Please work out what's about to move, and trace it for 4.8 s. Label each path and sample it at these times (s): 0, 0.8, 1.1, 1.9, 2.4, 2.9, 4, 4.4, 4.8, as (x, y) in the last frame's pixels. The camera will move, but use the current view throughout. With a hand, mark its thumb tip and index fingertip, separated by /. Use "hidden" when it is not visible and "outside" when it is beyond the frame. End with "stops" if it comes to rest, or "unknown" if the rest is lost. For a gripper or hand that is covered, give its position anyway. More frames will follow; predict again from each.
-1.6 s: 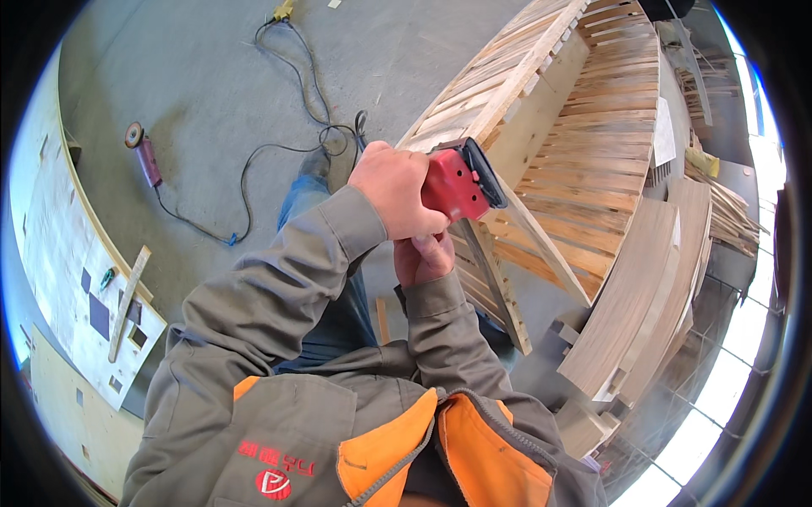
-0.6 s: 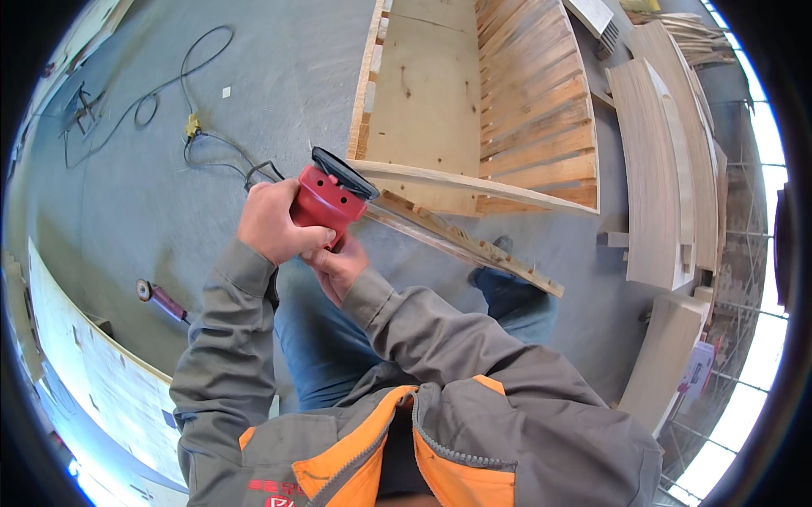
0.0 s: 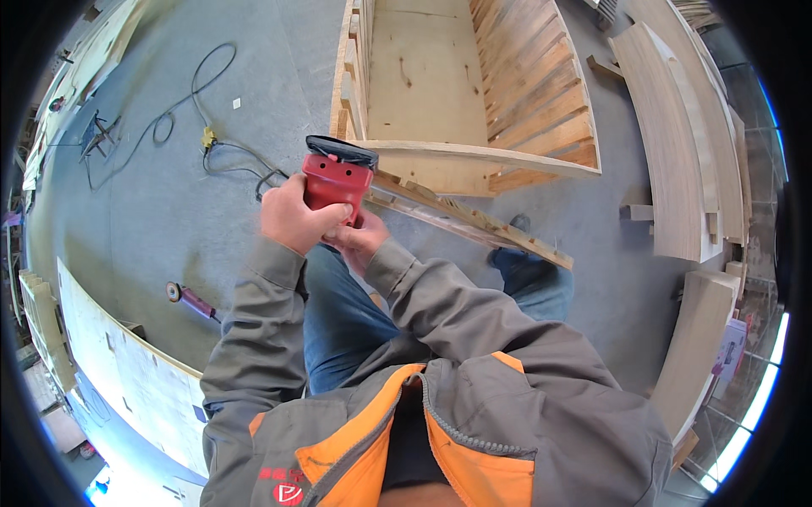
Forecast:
red electric palm sander: (337, 180) (427, 167) (409, 162) (429, 169) (403, 166) (382, 160) (394, 162) (383, 161) (457, 168)
slatted wooden end panel: (464, 223) (464, 223) (464, 223) (436, 246) (427, 259) stops
left hand: (340, 208)/(320, 185) (444, 194)/(403, 193) (426, 192)/(389, 189) (443, 200)/(407, 192) (419, 198)/(381, 191) (396, 192)/(361, 191) (410, 194)/(374, 192) (399, 189)/(362, 192) (472, 197)/(429, 195)
right hand: (329, 230)/(323, 203) (442, 209)/(424, 191) (427, 207)/(410, 191) (467, 264)/(485, 251) (438, 177)/(417, 177) (399, 188)/(394, 181) (416, 190)/(409, 182) (403, 191)/(402, 182) (471, 196)/(465, 188)

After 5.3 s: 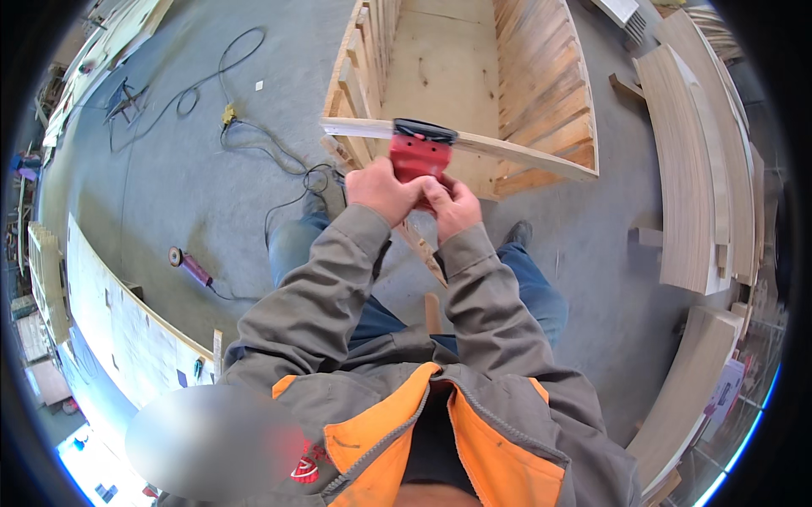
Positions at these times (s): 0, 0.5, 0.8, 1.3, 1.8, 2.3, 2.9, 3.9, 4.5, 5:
red electric palm sander: (420, 152) (409, 153) (456, 159) (511, 174) (490, 166) (406, 151) (487, 168) (400, 149) (486, 168) (537, 187)
left hand: (428, 179)/(389, 175) (421, 175)/(383, 173) (465, 184)/(425, 180) (521, 202)/(483, 192) (501, 196)/(461, 188) (418, 176)/(378, 173) (499, 195)/(458, 185) (407, 173)/(372, 169) (493, 190)/(457, 180) (544, 210)/(508, 195)
right hand: (428, 179)/(430, 173) (418, 176)/(423, 170) (468, 182)/(465, 177) (524, 199)/(513, 194) (504, 192)/(489, 188) (423, 170)/(410, 171) (500, 189)/(485, 187) (414, 168)/(404, 171) (496, 187)/(483, 184) (545, 207)/(531, 203)

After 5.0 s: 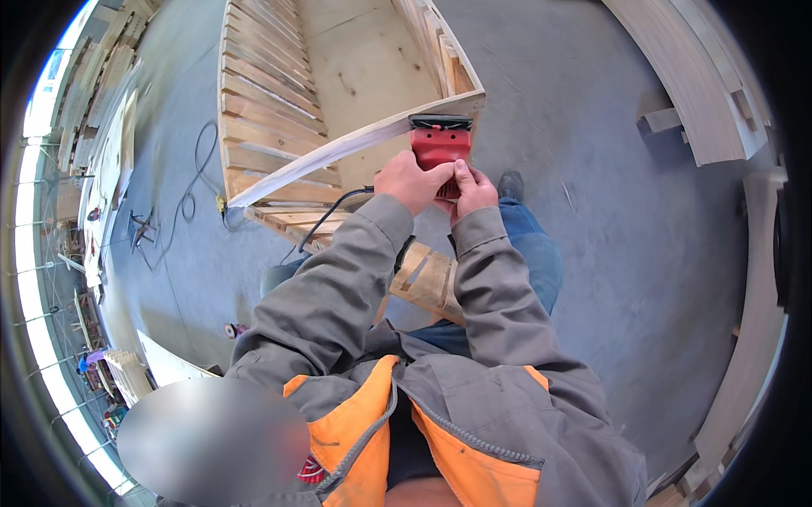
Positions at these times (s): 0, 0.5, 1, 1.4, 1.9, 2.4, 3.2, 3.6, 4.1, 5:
red electric palm sander: (440, 144) (410, 151) (345, 166) (336, 166) (400, 142) (430, 138) (325, 180) (329, 178) (412, 144) (369, 158)
left hand: (451, 166)/(415, 170) (419, 174)/(388, 177) (353, 186)/(336, 191) (344, 183)/(333, 191) (417, 159)/(407, 165) (447, 152)/(439, 159) (336, 191)/(337, 191) (338, 190)/(337, 189) (428, 157)/(420, 159) (384, 171)/(381, 172)
right hand: (459, 161)/(452, 162) (427, 167)/(422, 168) (363, 179)/(365, 178) (359, 177)/(361, 171) (430, 154)/(424, 150) (458, 146)/(451, 144) (347, 180)/(352, 178) (350, 179)/(354, 177) (434, 149)/(430, 151) (394, 159)/(392, 161)

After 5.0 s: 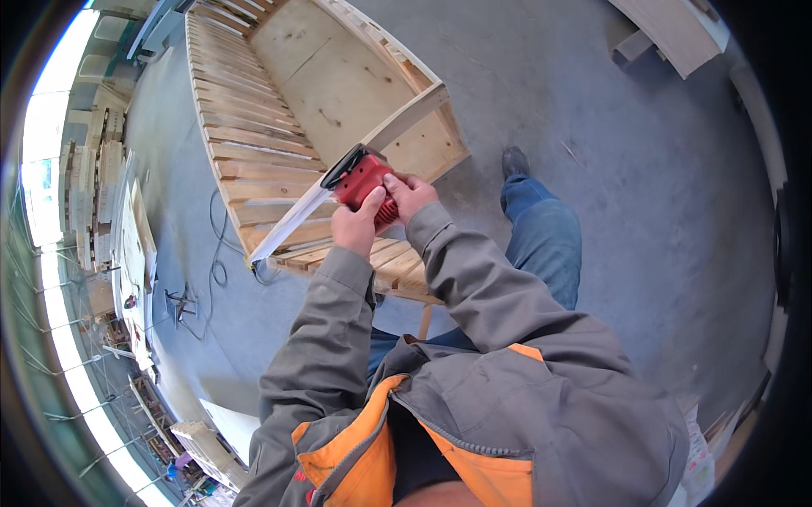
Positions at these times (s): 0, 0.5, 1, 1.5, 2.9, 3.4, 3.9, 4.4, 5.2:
red electric palm sander: (362, 180) (314, 228) (353, 187) (393, 149) (370, 75) (430, 103) (403, 113) (327, 171) (307, 181)
black sander power cord: hidden hidden hidden hidden (386, 285) (419, 318) (430, 309) (406, 314) (372, 326)
left hand: (377, 188)/(377, 190) (322, 233)/(323, 230) (365, 195)/(363, 196) (402, 162)/(407, 166) (343, 333)/(335, 328) (387, 344)/(381, 339) (394, 335)/(388, 327) (373, 339)/(366, 331) (364, 341)/(352, 334)
right hand: (385, 174)/(386, 176) (330, 217)/(336, 215) (373, 182)/(378, 181) (416, 152)/(427, 144) (372, 59)/(383, 18) (441, 91)/(400, 48) (412, 105)/(375, 75) (331, 164)/(298, 143) (302, 170)/(272, 154)

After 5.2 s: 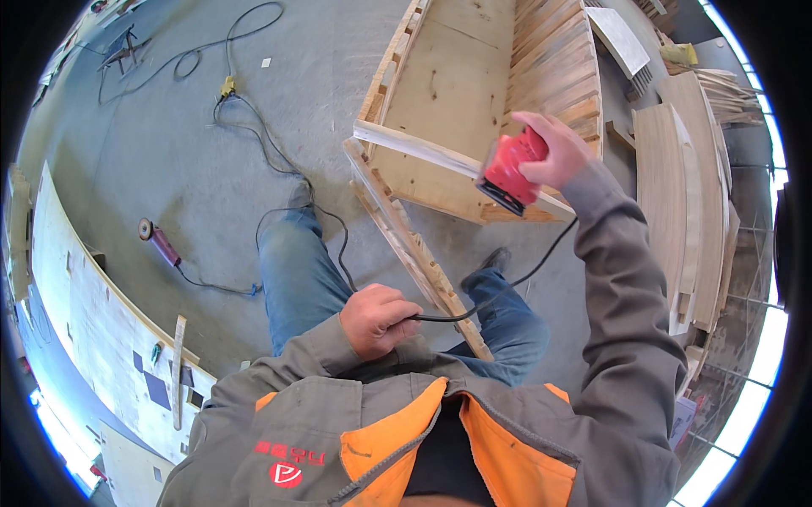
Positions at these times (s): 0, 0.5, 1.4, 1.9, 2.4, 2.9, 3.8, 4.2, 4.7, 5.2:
red electric palm sander: (513, 170) (432, 118) (524, 157) (576, 190) (585, 196) (581, 192) (502, 142) (517, 148) (572, 184) (573, 186)
black sander power cord: (434, 318) (409, 301) (432, 306) (463, 315) (472, 314) (514, 330) (468, 303) (487, 309) (531, 317) (525, 306)
left hand: (414, 325)/(418, 314) (387, 309)/(389, 296) (409, 311)/(416, 300) (434, 326)/(444, 314) (445, 328)/(457, 314) (494, 339)/(507, 326) (449, 313)/(456, 295) (466, 319)/(473, 302) (509, 326)/(520, 306) (505, 317)/(515, 298)
right hand: (528, 166)/(518, 118) (434, 98)/(415, 73) (530, 142)/(515, 117) (585, 178)/(571, 151) (602, 196)/(578, 159) (601, 198)/(580, 169) (510, 131)/(480, 120) (519, 134)/(493, 127) (577, 169)/(550, 160) (583, 172)/(555, 160)

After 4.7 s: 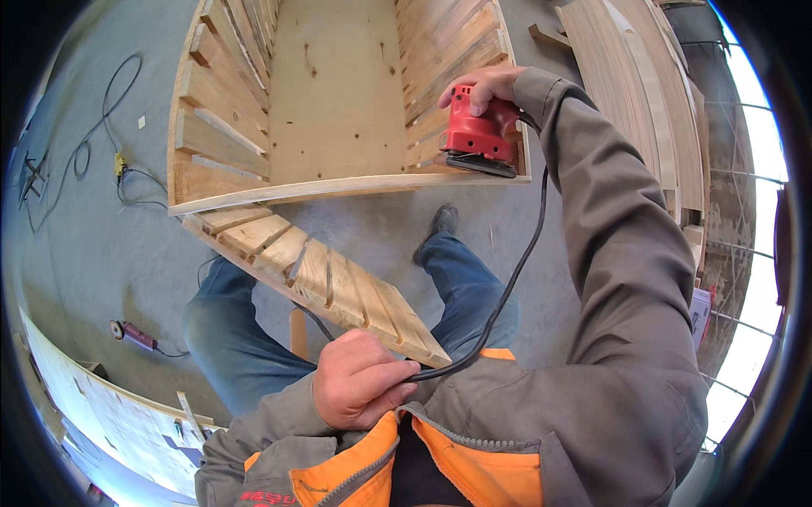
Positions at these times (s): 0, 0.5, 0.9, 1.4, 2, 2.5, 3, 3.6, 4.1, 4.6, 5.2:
red electric palm sander: (482, 132) (483, 137) (347, 133) (242, 142) (379, 142) (298, 200) (160, 244) (476, 196) (459, 191) (393, 196) (479, 210)
black sander power cord: (438, 373) (422, 367) (372, 382) (324, 394) (370, 434) (328, 449) (301, 451) (369, 447) (380, 432) (365, 431) (372, 423)
left hand: (412, 387)/(415, 368) (402, 381)/(403, 362) (353, 393)/(345, 375) (313, 404)/(301, 388) (351, 437)/(345, 430) (318, 451)/(309, 448) (286, 457)/(278, 455) (345, 458)/(343, 451) (357, 444)/(356, 437) (343, 445)/(342, 438) (352, 436)/(353, 428)
right hand: (481, 112)/(444, 108) (489, 115)/(449, 108) (336, 107)/(313, 113) (217, 121)/(217, 123) (367, 118)/(360, 95) (304, 197)/(300, 131) (171, 251)/(162, 207) (482, 188)/(505, 162) (459, 195)/(487, 166) (378, 224)/(402, 194) (453, 228)/(489, 212)

